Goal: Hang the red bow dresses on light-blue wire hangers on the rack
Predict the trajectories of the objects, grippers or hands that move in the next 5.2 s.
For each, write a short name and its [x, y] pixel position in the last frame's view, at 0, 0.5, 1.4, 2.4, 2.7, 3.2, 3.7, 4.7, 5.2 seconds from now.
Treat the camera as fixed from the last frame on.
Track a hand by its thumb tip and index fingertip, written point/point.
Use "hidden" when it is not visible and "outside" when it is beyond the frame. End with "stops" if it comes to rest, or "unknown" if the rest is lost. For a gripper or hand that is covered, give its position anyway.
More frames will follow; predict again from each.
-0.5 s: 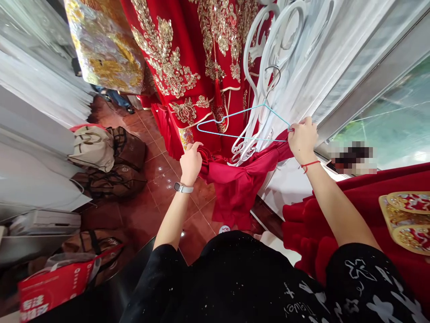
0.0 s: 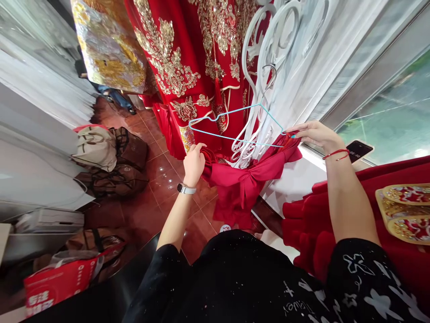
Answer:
red bow dress: [241, 186] [240, 186] [243, 196] [242, 195] [242, 198] [244, 194] [238, 187] [243, 188] [246, 189]
light-blue wire hanger: [250, 122] [251, 125] [247, 127] [252, 123] [253, 122] [245, 122] [250, 123] [260, 124] [260, 126]
left hand: [199, 155]/[206, 147] [201, 155]/[207, 147] [206, 164]/[210, 164] [212, 165]/[209, 158] [214, 168]/[210, 162] [214, 165]/[202, 154] [201, 150]/[171, 131] [221, 139]/[226, 134] [219, 135]/[220, 140]

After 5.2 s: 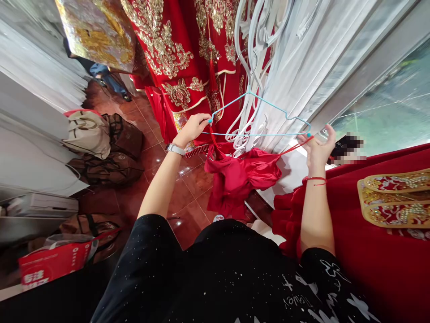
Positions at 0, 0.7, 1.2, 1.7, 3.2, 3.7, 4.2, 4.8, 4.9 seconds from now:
red bow dress: [236, 177] [239, 175] [237, 175] [237, 174] [228, 177] [228, 175] [232, 173] [236, 171] [235, 170]
left hand: [211, 121]/[212, 127] [211, 123]/[213, 128] [214, 122]/[214, 125] [212, 122]/[213, 126] [193, 137]/[192, 136] [205, 120]/[198, 104] [215, 132]/[212, 124] [215, 126]/[208, 124] [216, 124]/[209, 122]
right hand: [303, 136]/[322, 125] [293, 119]/[305, 94] [290, 121]/[284, 111] [289, 121]/[282, 108] [214, 125]/[211, 127] [216, 130]/[214, 132] [220, 131]/[218, 133] [263, 149]/[264, 148] [269, 161]/[273, 158]

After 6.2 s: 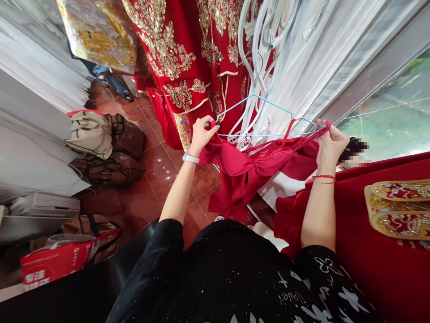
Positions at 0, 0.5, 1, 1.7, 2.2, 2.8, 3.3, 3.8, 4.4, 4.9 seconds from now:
red bow dress: [245, 170] [244, 171] [241, 167] [234, 174] [231, 175] [233, 175] [238, 171] [243, 171] [250, 170] [252, 168]
light-blue wire hanger: [259, 117] [257, 116] [254, 113] [251, 113] [252, 113] [255, 114] [257, 113] [253, 107] stops
left hand: [219, 127]/[215, 126] [219, 129]/[215, 128] [215, 132]/[210, 118] [205, 137]/[198, 127] [198, 132]/[196, 127] [218, 124]/[219, 117] [222, 122]/[220, 117] [273, 125]/[281, 116] [291, 114]/[286, 118] [294, 115]/[292, 118]
right hand: [318, 126]/[317, 123] [299, 118]/[297, 115] [300, 129]/[303, 110] [214, 134]/[217, 128] [210, 133]/[213, 131] [214, 134]/[214, 135] [298, 141]/[303, 130] [301, 140]/[298, 139] [318, 122]/[316, 130] [308, 107]/[305, 119]

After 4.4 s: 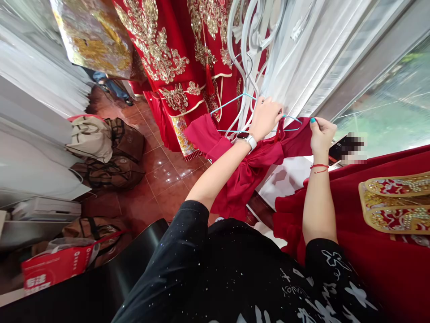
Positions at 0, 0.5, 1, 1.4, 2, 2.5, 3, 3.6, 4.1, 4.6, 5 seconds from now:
red bow dress: [246, 170] [248, 168] [245, 169] [246, 168] [235, 163] [231, 163] [230, 169] [230, 171] [230, 167] [229, 167] [225, 179]
light-blue wire hanger: [246, 108] [250, 105] [245, 105] [246, 104] [244, 108] [239, 109] [235, 114] [230, 115] [225, 116] [222, 113] [209, 105]
left hand: [284, 114]/[280, 118] [287, 115]/[285, 118] [281, 118]/[282, 121] [281, 114]/[285, 116] [277, 142]/[280, 138] [264, 139]/[269, 141] [201, 135]/[198, 129] [208, 122]/[204, 113] [199, 123]/[201, 119] [181, 134]/[183, 125] [187, 151]/[191, 149]
right hand: [310, 121]/[309, 129] [300, 107]/[298, 118] [294, 122]/[291, 123] [293, 109]/[291, 110] [290, 111]/[289, 115] [266, 127]/[269, 121] [276, 122]/[278, 108] [275, 127]/[279, 118] [282, 124]/[281, 123] [277, 125]/[270, 122] [267, 136]/[259, 132]

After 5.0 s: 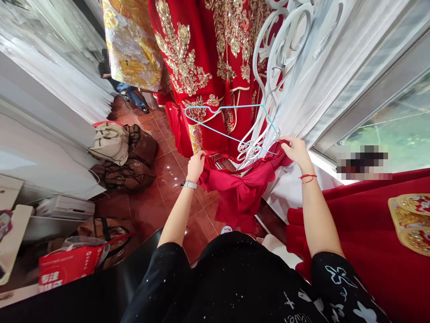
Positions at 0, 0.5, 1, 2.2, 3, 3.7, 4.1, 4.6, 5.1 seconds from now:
red bow dress: [240, 187] [240, 191] [238, 195] [239, 198] [239, 198] [241, 201] [244, 200] [244, 201] [240, 194]
left hand: [203, 158]/[207, 155] [204, 157]/[206, 163] [215, 155]/[218, 158] [220, 164]/[222, 168] [222, 165]/[225, 168] [224, 168]/[227, 172] [219, 171]/[225, 171] [221, 166]/[222, 160] [213, 161]/[213, 158]
right hand: [283, 145]/[275, 141] [277, 149]/[270, 146] [270, 155]/[270, 151] [261, 155]/[262, 153] [259, 160]/[263, 156] [259, 160]/[264, 156] [276, 175]/[278, 173] [272, 170]/[279, 162] [285, 159]/[279, 160]

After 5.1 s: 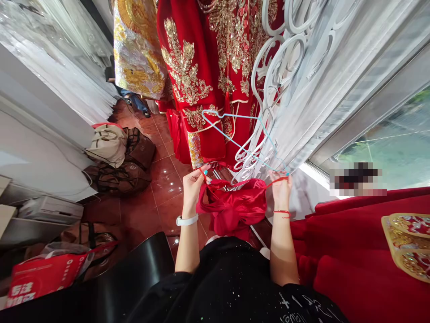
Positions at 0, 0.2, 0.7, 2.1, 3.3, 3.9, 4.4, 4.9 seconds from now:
red bow dress: [235, 205] [241, 203] [238, 195] [255, 195] [241, 191] [239, 195] [241, 199] [242, 199]
light-blue wire hanger: [245, 136] [256, 144] [260, 144] [268, 143] [257, 136] stops
left hand: [209, 171]/[210, 166] [204, 160]/[203, 158] [205, 145]/[206, 143] [225, 147]/[221, 152] [218, 161]/[221, 156] [209, 166]/[211, 162] [223, 181]/[226, 180] [216, 171]/[216, 167]
right hand: [281, 171]/[275, 171] [305, 167]/[303, 170] [308, 164]/[308, 167] unknown

